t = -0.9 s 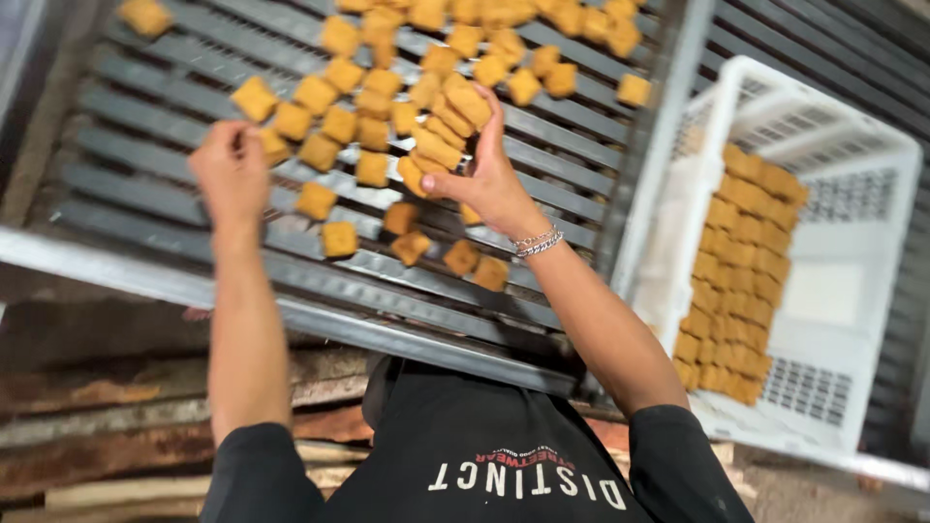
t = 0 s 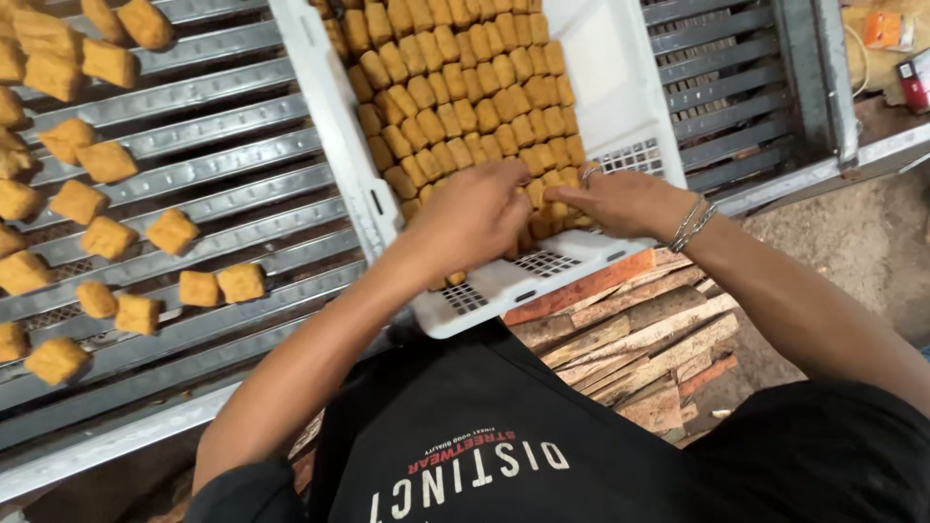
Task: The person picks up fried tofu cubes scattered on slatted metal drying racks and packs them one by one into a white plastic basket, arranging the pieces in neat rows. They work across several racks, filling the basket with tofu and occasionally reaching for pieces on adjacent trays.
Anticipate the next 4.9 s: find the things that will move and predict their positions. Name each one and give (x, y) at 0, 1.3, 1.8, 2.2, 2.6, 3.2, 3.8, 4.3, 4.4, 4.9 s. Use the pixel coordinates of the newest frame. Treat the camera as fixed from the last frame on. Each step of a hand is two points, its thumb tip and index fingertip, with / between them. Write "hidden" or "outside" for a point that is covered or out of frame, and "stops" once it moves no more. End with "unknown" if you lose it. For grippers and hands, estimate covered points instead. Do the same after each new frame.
stack of fried tofu cubes: (241, 282) (241, 282) (216, 269) (176, 211) (92, 211) outside outside (190, 59) (257, 63) (455, 93)
fried tofu cube: (2, 338) (2, 338) (2, 338) (2, 338) (2, 338) (2, 338) (2, 338) (5, 319) (77, 244) hidden
left hand: (510, 205)/(509, 189) (565, 271)/(562, 261) (132, 382)/(134, 364) (90, 391)/(85, 387) (86, 391)/(79, 387) (66, 403)/(63, 402) (35, 391)/(30, 391) (33, 309)/outside (67, 268)/(51, 225) (392, 143)/(422, 115)
right hand: (598, 210)/(554, 196) (288, 241)/(254, 243) (259, 266)/(238, 245) (208, 224)/(194, 190) (138, 224)/(111, 183) (48, 273)/outside outside (247, 162)/outside (301, 168)/(292, 1) (450, 176)/(478, 69)

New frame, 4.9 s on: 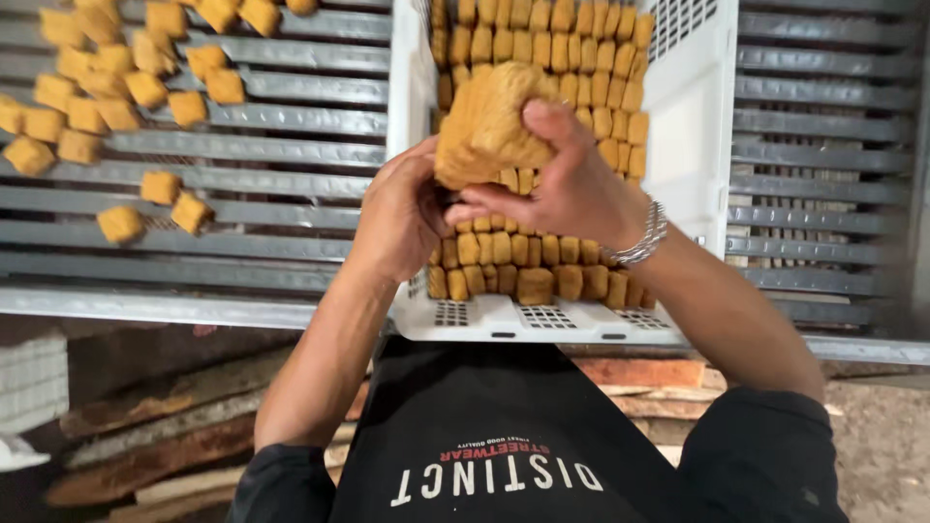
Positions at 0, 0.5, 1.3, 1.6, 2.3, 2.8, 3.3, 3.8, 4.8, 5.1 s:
stack of fried tofu cubes: (491, 123) (558, 167) (451, 273) (456, 277) hidden hidden hidden hidden hidden hidden
stack of fried tofu cubes: (160, 187) (160, 187) (160, 187) (160, 187) (160, 187) (160, 187) (160, 187) (160, 187) (157, 186) (183, 205)
fried tofu cube: (224, 86) (224, 86) (224, 86) (224, 86) (224, 86) (224, 86) (224, 86) (266, 96) (236, 94) (236, 94)
left hand: (432, 152)/(472, 138) (520, 284)/(518, 278) (622, 341)/(571, 300) (576, 335)/(549, 306) (530, 294)/(523, 290) (545, 272)/(546, 257) (82, 259)/(78, 252) (68, 259)/(68, 258) (77, 256)/(77, 258) (67, 251)/(68, 253)
right hand: (474, 200)/(519, 109) (539, 222)/(572, 138) (504, 287)/(446, 267) (510, 293)/(459, 285) (581, 288)/(569, 268) (530, 181)/(509, 158) (274, 96)/(251, 90) (269, 59)/(262, 58) (198, 201)/(177, 173) (236, 216)/(201, 197)

